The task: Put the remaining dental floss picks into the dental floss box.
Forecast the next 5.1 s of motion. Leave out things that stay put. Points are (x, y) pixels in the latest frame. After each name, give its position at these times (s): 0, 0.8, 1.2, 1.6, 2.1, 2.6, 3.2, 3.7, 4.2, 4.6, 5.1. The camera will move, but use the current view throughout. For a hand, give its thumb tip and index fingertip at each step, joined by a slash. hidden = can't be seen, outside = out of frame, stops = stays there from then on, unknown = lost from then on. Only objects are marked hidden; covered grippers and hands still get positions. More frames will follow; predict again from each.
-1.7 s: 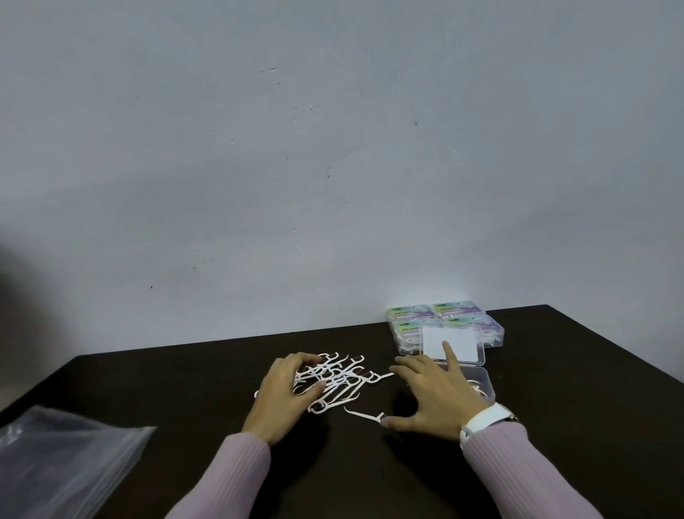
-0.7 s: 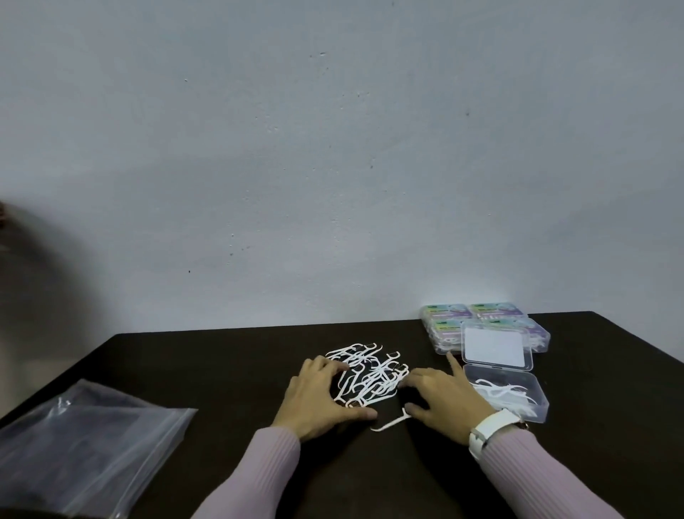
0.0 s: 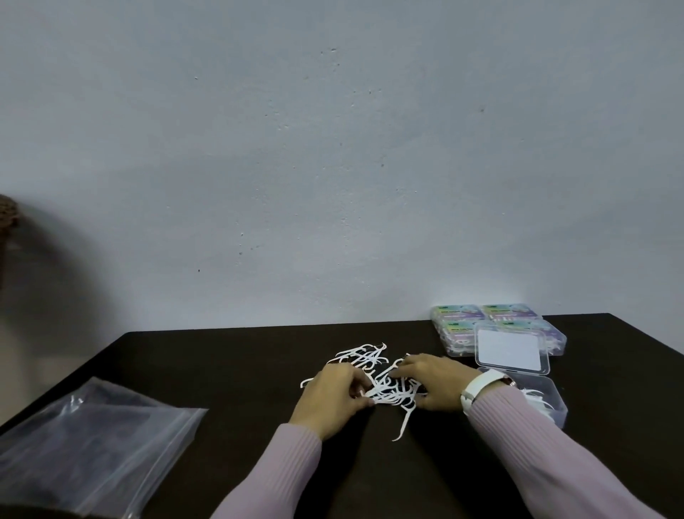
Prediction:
bunch of white floss picks: (389, 390) (388, 386) (398, 355) (491, 369) (522, 384) (516, 389) (506, 391) hidden hidden hidden hidden
left hand: (376, 394)/(374, 378) (364, 374)/(368, 367) (389, 361)/(390, 356) (473, 371)/(476, 364) (512, 373)/(512, 366) (509, 385)/(506, 366) (485, 379)/(498, 378) (462, 372)/(474, 366) (392, 430)/(355, 348) (368, 378)/(349, 335) (366, 386)/(356, 339)
right hand: (409, 394)/(384, 364) (413, 375)/(411, 367) (465, 352)/(463, 353) (521, 369)/(507, 345) (539, 393)/(523, 373) (540, 391)/(529, 379) (540, 391)/(523, 386) (499, 380)/(491, 373) (416, 392)/(404, 369) (398, 374)/(382, 361) (386, 368)/(359, 347)

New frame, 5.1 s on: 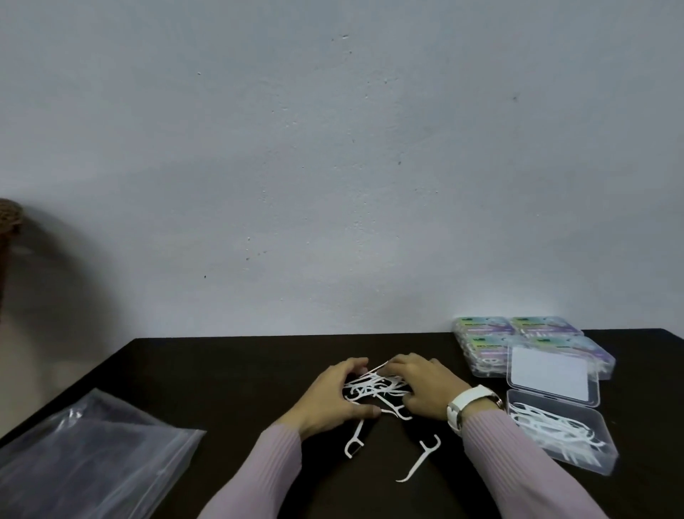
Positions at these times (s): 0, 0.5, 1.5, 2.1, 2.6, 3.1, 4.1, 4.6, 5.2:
bunch of white floss picks: (376, 385) (393, 414) (471, 395) (541, 396) (542, 393) (522, 385) (536, 382) (548, 383) (541, 381)
left hand: (380, 409)/(370, 355) (381, 410)/(387, 389) (417, 391)/(424, 377) (489, 382)/(499, 380) (503, 373)/(510, 372) (480, 358)/(488, 364) (499, 355)/(504, 358) (505, 353)/(509, 355) (497, 362)/(503, 363)
right hand: (403, 388)/(373, 363) (415, 404)/(400, 391) (498, 383)/(478, 370) (572, 387)/(560, 380) (564, 401)/(550, 387) (566, 391)/(551, 379) (521, 393)/(530, 398) (546, 376)/(549, 375) (563, 365)/(563, 368)

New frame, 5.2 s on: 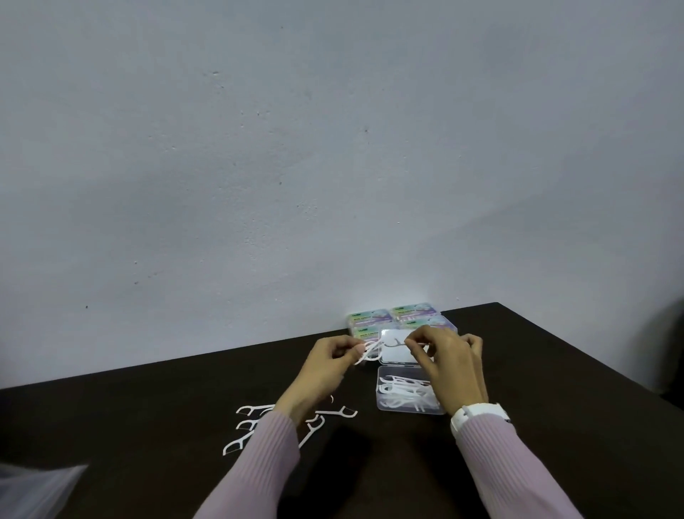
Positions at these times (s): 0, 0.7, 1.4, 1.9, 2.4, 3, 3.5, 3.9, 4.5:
bunch of white floss picks: (376, 348) (381, 348) (416, 334) (408, 342) (415, 367) (405, 382) (405, 384) hidden hidden
left hand: (364, 344)/(370, 344) (363, 348)/(370, 350) (394, 336)/(405, 327) (408, 326)/(412, 324) (396, 338)/(387, 325) (392, 376)/(398, 360) (390, 375)/(402, 369) (353, 372)/(369, 370) (261, 422)/(269, 397)
right hand: (407, 336)/(407, 339) (431, 330)/(432, 331) (434, 328)/(434, 328) (412, 338)/(412, 338) (405, 369)/(410, 368) (416, 380)/(418, 379) (413, 369)/(414, 372) (374, 370)/(371, 370) (326, 400)/(318, 385)

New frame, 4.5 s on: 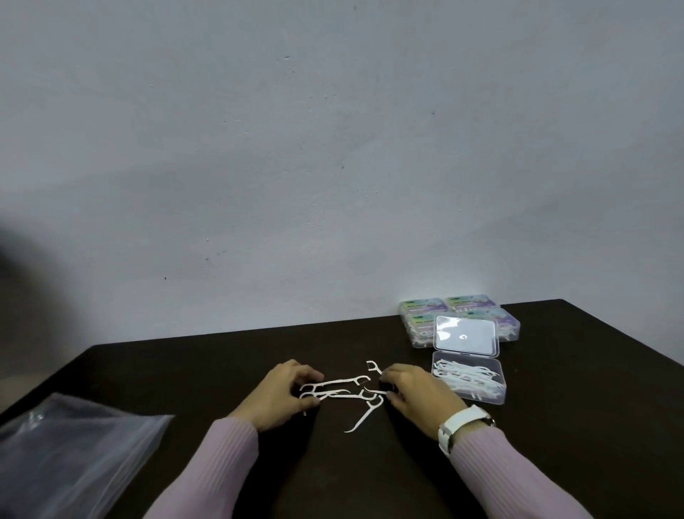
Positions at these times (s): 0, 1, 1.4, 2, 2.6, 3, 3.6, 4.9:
small bunch of white floss picks: (344, 391) (351, 392) (350, 402) (352, 402) (360, 367) (392, 342) (471, 342) hidden
left hand: (321, 395)/(327, 373) (342, 390)/(337, 383) (333, 397)/(333, 393) (332, 390)/(331, 389) (329, 360)/(330, 361) (369, 349)/(374, 345) (440, 341)/(438, 338) (435, 352)/(446, 343)
right hand: (384, 381)/(374, 367) (359, 397)/(373, 369) (357, 407)/(358, 388) (388, 393)/(385, 378) (402, 371)/(406, 381) (471, 347)/(469, 350) (489, 350)/(482, 341) (491, 332)/(479, 321)

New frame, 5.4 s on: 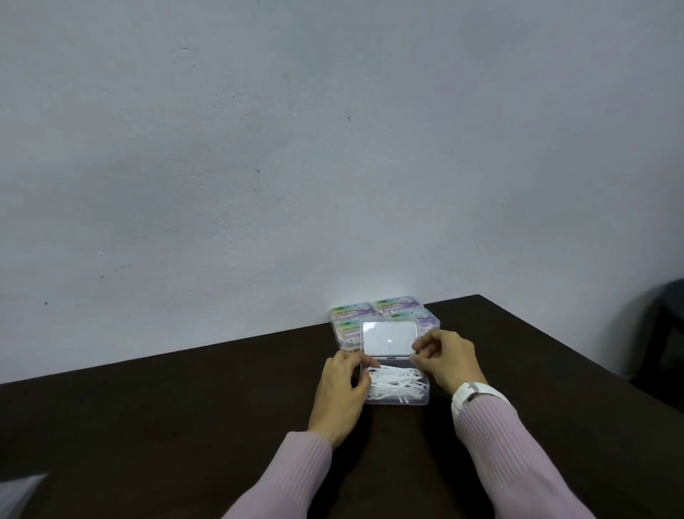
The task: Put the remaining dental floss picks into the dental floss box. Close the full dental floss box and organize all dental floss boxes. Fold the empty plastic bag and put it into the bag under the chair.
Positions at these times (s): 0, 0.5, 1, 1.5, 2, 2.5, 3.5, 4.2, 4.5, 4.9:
clear plastic dental floss box: (395, 381) (395, 381) (398, 374) (404, 366) (401, 354) (401, 350) (405, 349) (300, 373) stops
left hand: (368, 363)/(381, 362) (373, 357)/(371, 354) (337, 341)/(356, 337) (376, 358)/(376, 343) (380, 353)/(370, 330) (382, 343)/(372, 321) (401, 330)/(403, 315) (314, 345)/(319, 329) (278, 360)/(287, 334) (89, 444)/(107, 419)
right hand: (412, 358)/(412, 350) (423, 340)/(422, 340) (428, 326)/(413, 342) (420, 351)/(421, 341) (417, 335)/(417, 332) (421, 325)/(427, 313) (407, 309)/(414, 303) (325, 324)/(340, 309) (285, 330)/(291, 307) (109, 434)/(117, 412)

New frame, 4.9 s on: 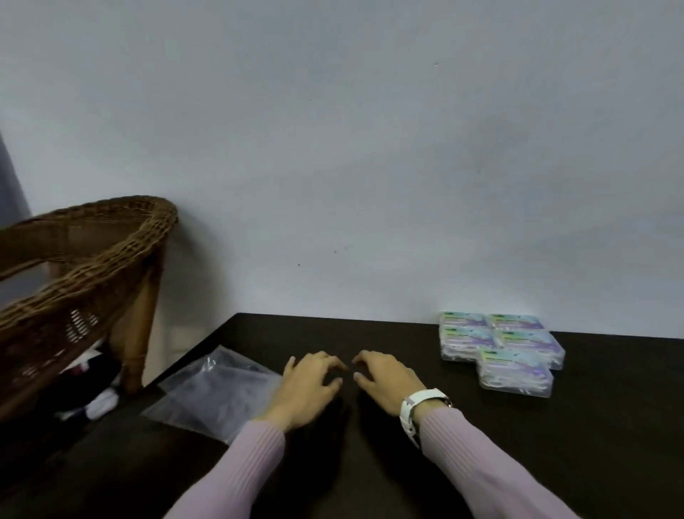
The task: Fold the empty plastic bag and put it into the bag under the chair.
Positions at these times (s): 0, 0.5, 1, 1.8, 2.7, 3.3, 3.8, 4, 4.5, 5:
empty clear plastic bag: (217, 395) (253, 405) (271, 407) (383, 371) (403, 361) (382, 328) (376, 345) (370, 327) (370, 323) (369, 331)
left hand: (342, 372)/(348, 358) (189, 389)/(175, 376) (206, 374)/(181, 353) (334, 297)/(333, 314) (346, 268)/(358, 278) (358, 290)/(366, 290) (347, 307)/(355, 297) (324, 290)/(354, 292) (341, 316)/(344, 296) (341, 331)/(347, 333)
right hand: (353, 369)/(352, 356) (257, 393)/(273, 355) (258, 374)/(254, 370) (387, 278)/(383, 288) (423, 268)/(422, 269) (409, 307)/(402, 289) (415, 317)/(392, 308) (422, 309)/(399, 307) (391, 333)/(384, 316) (407, 328)/(387, 326)

